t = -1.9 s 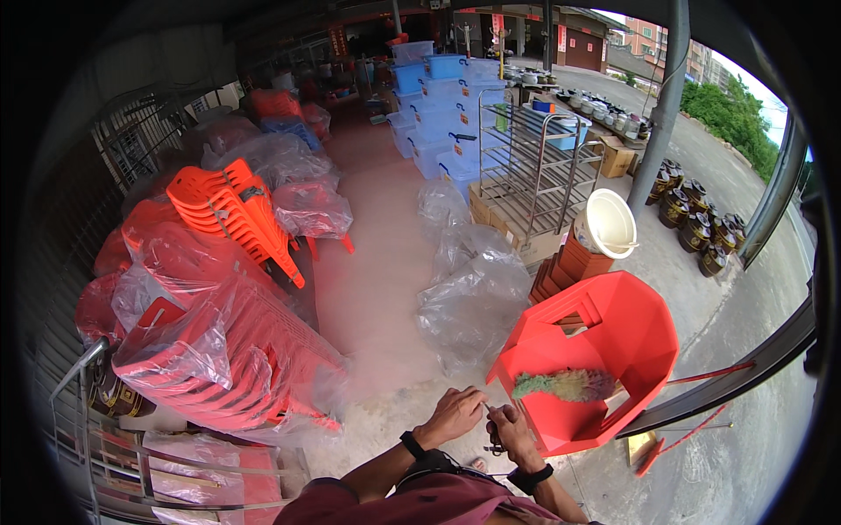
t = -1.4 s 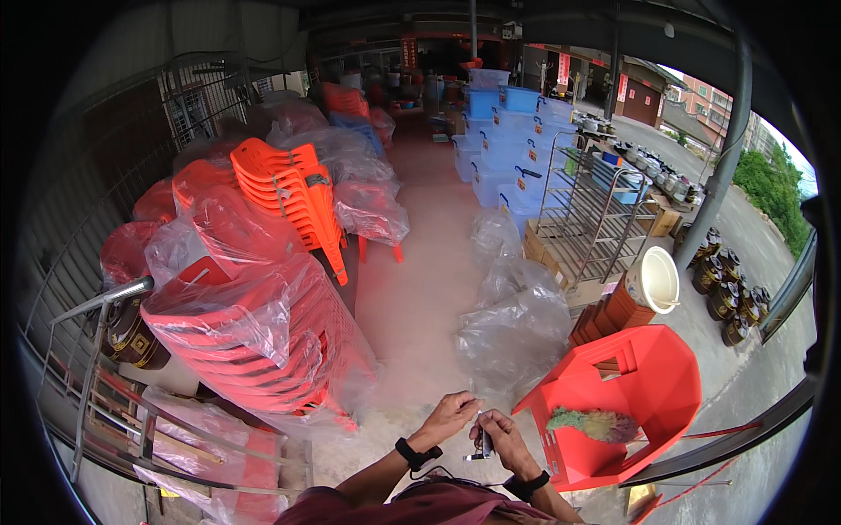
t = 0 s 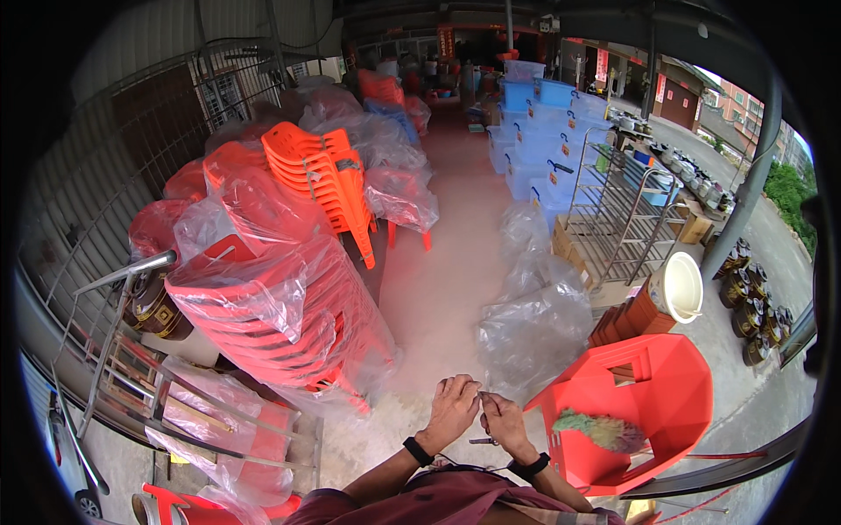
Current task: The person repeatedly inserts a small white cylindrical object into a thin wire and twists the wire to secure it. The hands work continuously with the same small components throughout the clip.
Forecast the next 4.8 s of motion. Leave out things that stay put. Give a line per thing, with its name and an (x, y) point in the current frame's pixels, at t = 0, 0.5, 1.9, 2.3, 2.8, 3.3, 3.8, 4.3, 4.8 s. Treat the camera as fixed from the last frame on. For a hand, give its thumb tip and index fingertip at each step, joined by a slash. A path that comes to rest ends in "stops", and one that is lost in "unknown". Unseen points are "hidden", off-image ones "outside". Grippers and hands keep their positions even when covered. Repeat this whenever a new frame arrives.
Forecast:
right hand: (485, 397)/(478, 399) (483, 393)/(474, 400) (480, 394)/(475, 404) (480, 392)/(477, 402) (478, 399)/(469, 407) (474, 398)/(469, 408) (468, 400)/(464, 408) (469, 403)/(466, 411) (473, 407)/(469, 417)

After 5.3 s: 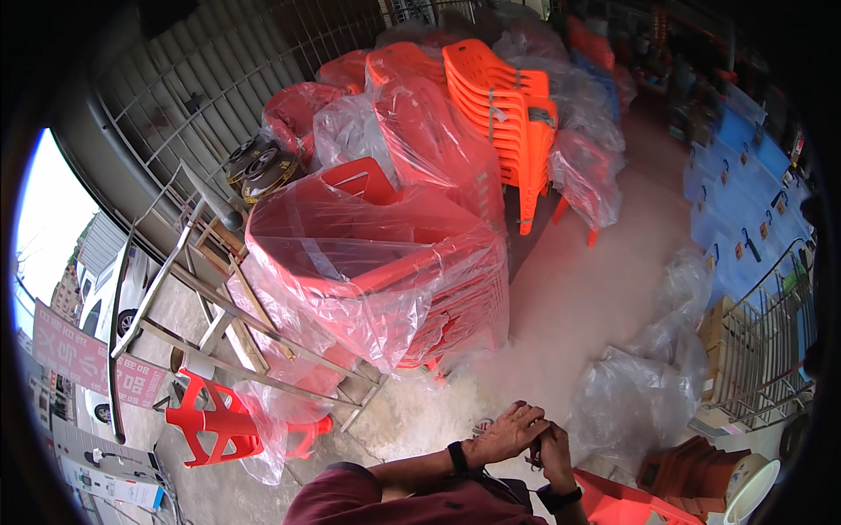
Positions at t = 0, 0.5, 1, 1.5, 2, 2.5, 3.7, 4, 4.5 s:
key bunch with small folding blade: (535, 450) (549, 392) (589, 351) (586, 343) (572, 327) (568, 321) (568, 308) (575, 294) (567, 303)
left hand: (533, 437)/(546, 423) (544, 374)/(549, 356) (580, 335)/(581, 318) (579, 327)/(579, 311) (563, 314)/(561, 298) (558, 307)/(554, 298) (550, 288)/(546, 282) (550, 279)/(547, 275) (554, 294)/(554, 288)
right hand: (541, 420)/(534, 435) (551, 366)/(543, 380) (580, 328)/(581, 339) (579, 320)/(578, 327) (565, 301)/(560, 313) (559, 298)/(557, 309) (559, 283)/(550, 293) (569, 269)/(555, 281) (561, 279)/(561, 296)

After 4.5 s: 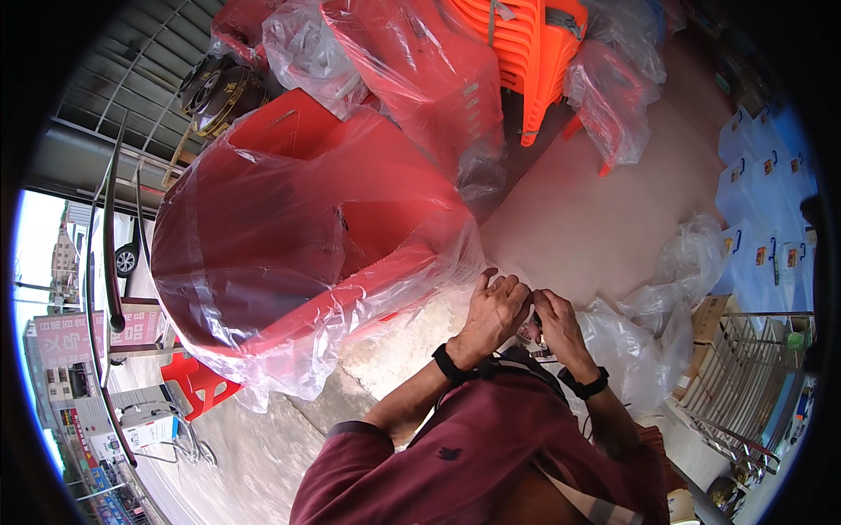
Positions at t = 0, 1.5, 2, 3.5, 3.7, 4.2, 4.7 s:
right hand: (537, 292)/(533, 309) (536, 293)/(526, 307) (532, 298)/(526, 312) (533, 308)/(528, 296) (533, 305)/(531, 295) (530, 313)/(528, 298) (538, 289)/(531, 297)

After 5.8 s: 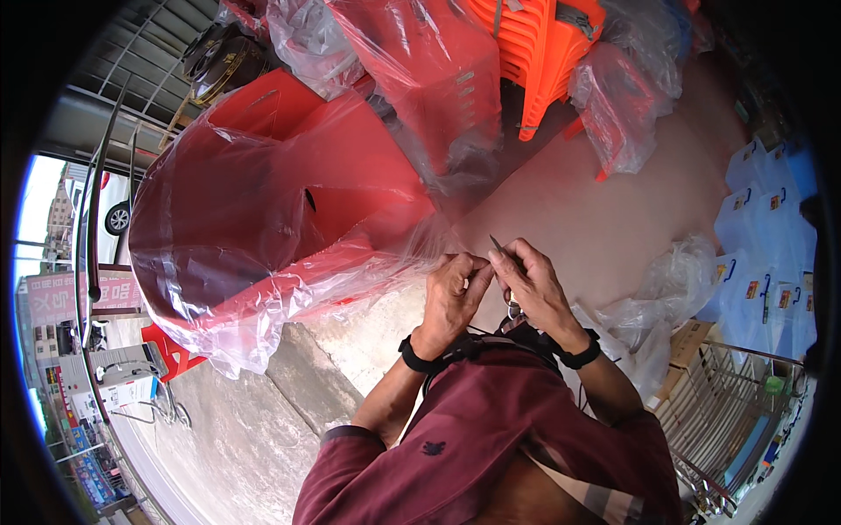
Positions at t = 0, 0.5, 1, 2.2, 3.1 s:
key bunch with small folding blade: (510, 282) (561, 279) (555, 270) (577, 303) (488, 386)
left hand: (492, 272)/(488, 271) (539, 268)/(531, 265) (527, 264)/(519, 264) (561, 297)/(553, 297) (461, 381)/(456, 383)
right hand: (498, 250)/(502, 270) (538, 240)/(542, 258) (528, 239)/(533, 253) (556, 278)/(564, 290) (469, 351)/(470, 365)

